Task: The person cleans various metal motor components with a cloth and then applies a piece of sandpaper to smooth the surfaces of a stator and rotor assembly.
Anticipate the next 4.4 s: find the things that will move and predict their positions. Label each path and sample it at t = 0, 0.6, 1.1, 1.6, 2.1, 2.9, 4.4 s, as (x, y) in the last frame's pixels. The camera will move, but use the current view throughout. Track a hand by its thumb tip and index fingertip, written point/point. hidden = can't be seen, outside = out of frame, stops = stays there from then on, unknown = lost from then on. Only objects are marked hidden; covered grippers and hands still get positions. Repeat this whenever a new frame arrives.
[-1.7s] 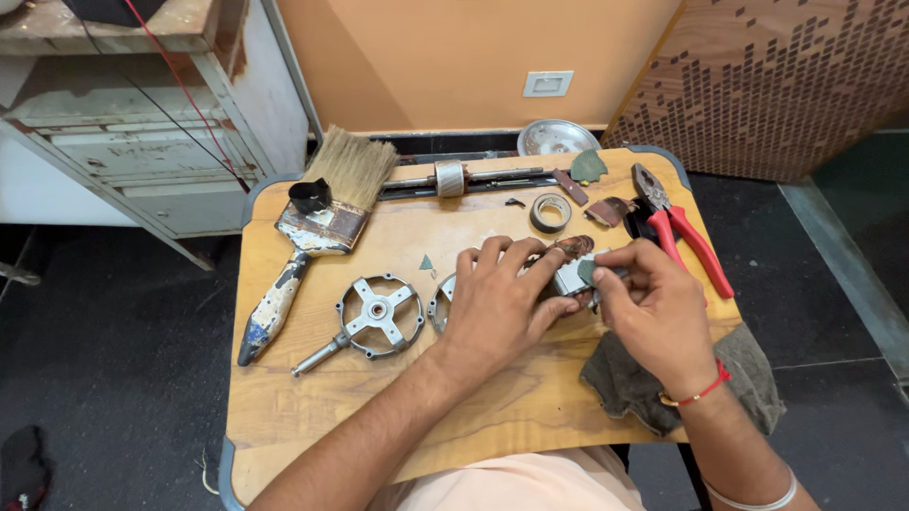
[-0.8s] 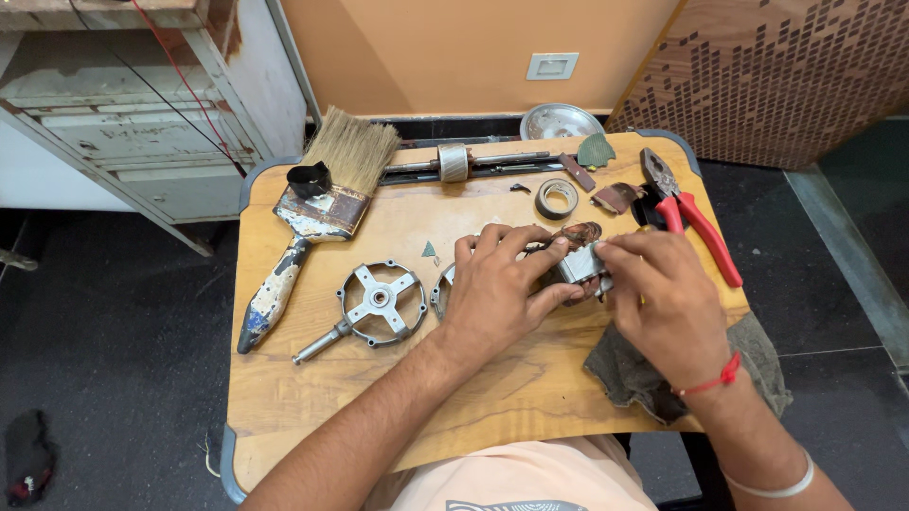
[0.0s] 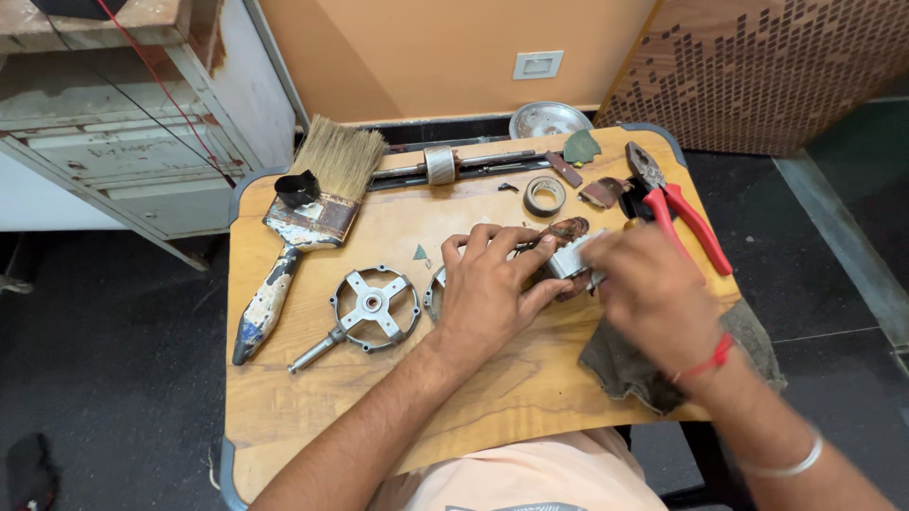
left hand: (563, 293)/(552, 243) (562, 292)/(552, 244) (567, 299)/(552, 216) stops
right hand: (608, 268)/(588, 246) (615, 261)/(589, 240) (561, 286)/(560, 266) (587, 258)/(585, 255) (589, 246)/(591, 243) (578, 264)/(578, 267) (574, 273)/(569, 275)

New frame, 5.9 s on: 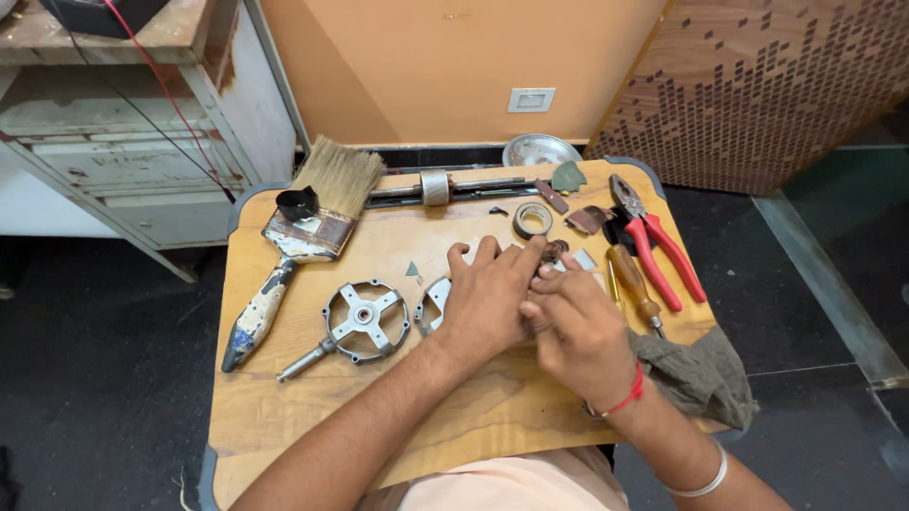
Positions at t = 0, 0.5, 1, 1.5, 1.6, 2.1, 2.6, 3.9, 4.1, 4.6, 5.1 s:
small green sandpaper piece: hidden hidden hidden hidden hidden (572, 278) (592, 268) (562, 286) (569, 276) (565, 291) (578, 278)
left hand: (552, 317)/(542, 237) (559, 327)/(539, 240) (555, 328)/(538, 241) (558, 326)/(540, 242) (558, 322)/(541, 240) (560, 332)/(541, 242) (562, 332)/(537, 243) (563, 326)/(529, 258) stops
right hand: (545, 298)/(544, 296) (578, 276)/(576, 279) (580, 274)/(577, 278) (578, 269)/(575, 271) (575, 282)/(568, 284) (594, 275)/(600, 244) (600, 265)/(598, 258) (565, 282)/(556, 281) (574, 267)/(566, 263) (576, 280)/(567, 274) (583, 272)/(575, 268)

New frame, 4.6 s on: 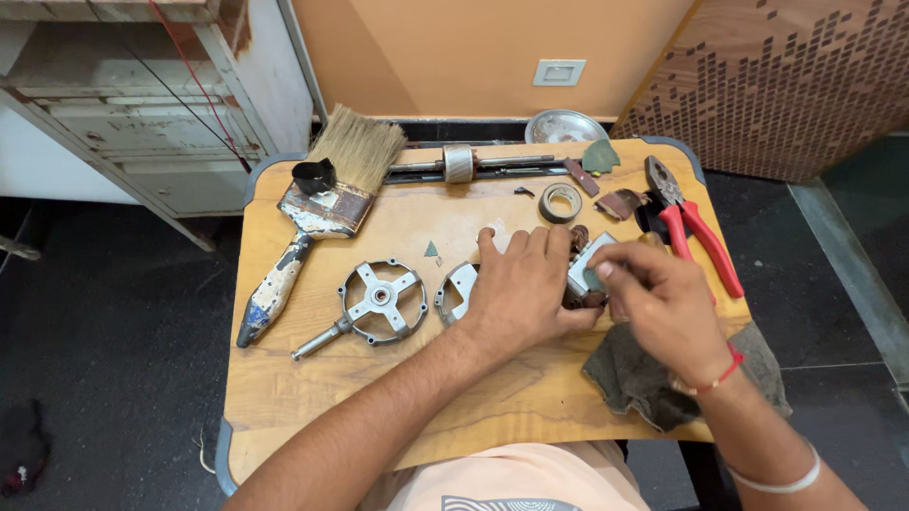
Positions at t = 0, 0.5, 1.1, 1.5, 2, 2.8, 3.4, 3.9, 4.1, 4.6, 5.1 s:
small green sandpaper piece: (592, 278) (608, 265) (601, 269) (592, 272) (585, 266) (585, 274) (583, 263) (580, 285) (577, 276) (582, 281) (593, 267)
right hand: (606, 268)/(596, 261) (614, 259)/(604, 255) (611, 260)/(603, 250) (610, 258)/(602, 252) (597, 256)/(590, 247) (595, 257)/(587, 249) (593, 248)/(587, 239) (592, 266)/(586, 256) (587, 261)/(581, 254) (594, 264)/(586, 259) (603, 257)/(595, 249)

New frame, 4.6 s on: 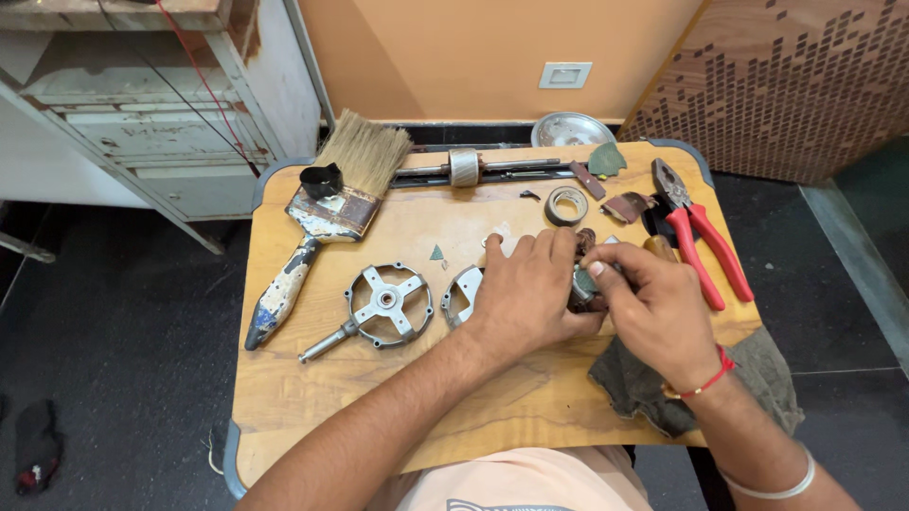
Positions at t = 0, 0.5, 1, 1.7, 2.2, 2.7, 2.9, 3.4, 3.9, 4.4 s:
small green sandpaper piece: (587, 281) (597, 268) (605, 256) (610, 267) (601, 259) (600, 273) (606, 263) (617, 261) (601, 277) (611, 260)
right hand: (598, 264)/(590, 260) (607, 257)/(599, 250) (613, 250)/(605, 243) (618, 263)/(610, 253) (615, 252)/(608, 243) (612, 267)/(601, 259) (615, 254)/(605, 252) (629, 261)/(616, 245) (610, 266)/(596, 263) (618, 256)/(604, 257)

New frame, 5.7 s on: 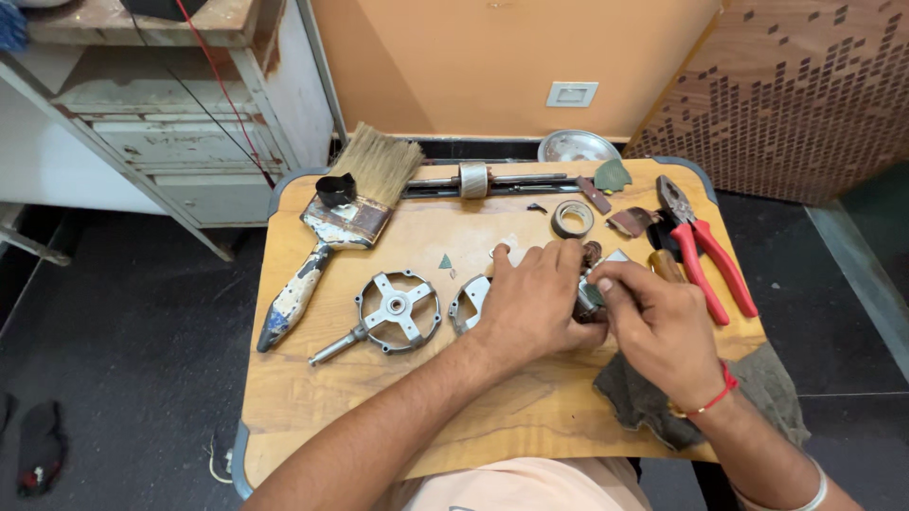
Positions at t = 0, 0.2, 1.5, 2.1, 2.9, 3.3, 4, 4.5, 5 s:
small green sandpaper piece: (592, 294) (601, 284) (600, 284) (615, 275) (632, 259) (632, 269) (609, 282) (596, 293) (619, 270)
right hand: (609, 280)/(599, 274) (614, 273)/(604, 267) (612, 276)/(601, 271) (631, 260)/(622, 251) (645, 254)/(634, 246) (645, 264)/(629, 262) (619, 269)/(601, 271) (612, 277)/(595, 279) (630, 258)/(616, 257)

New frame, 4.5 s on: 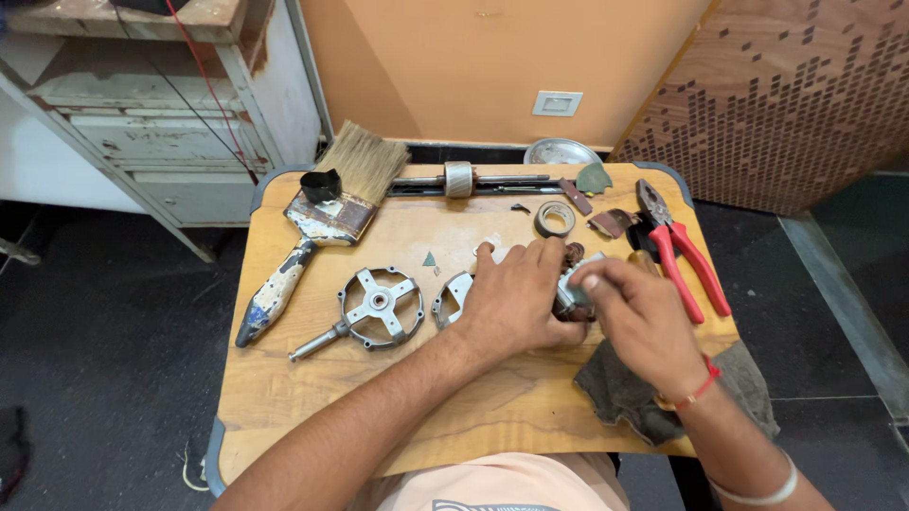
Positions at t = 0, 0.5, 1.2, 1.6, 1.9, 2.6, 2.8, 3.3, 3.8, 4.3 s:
small green sandpaper piece: (579, 292) (602, 271) (611, 259) (618, 272) (615, 271) (622, 270) (617, 274) (618, 270) (609, 275) (617, 275)
right hand: (595, 277)/(579, 278) (614, 259)/(600, 258) (624, 254)/(613, 251) (633, 262)/(618, 261) (627, 263)/(615, 258) (636, 261)/(622, 260) (631, 263)/(618, 263) (628, 262)/(614, 263) (620, 265)/(607, 266) (634, 267)/(619, 262)

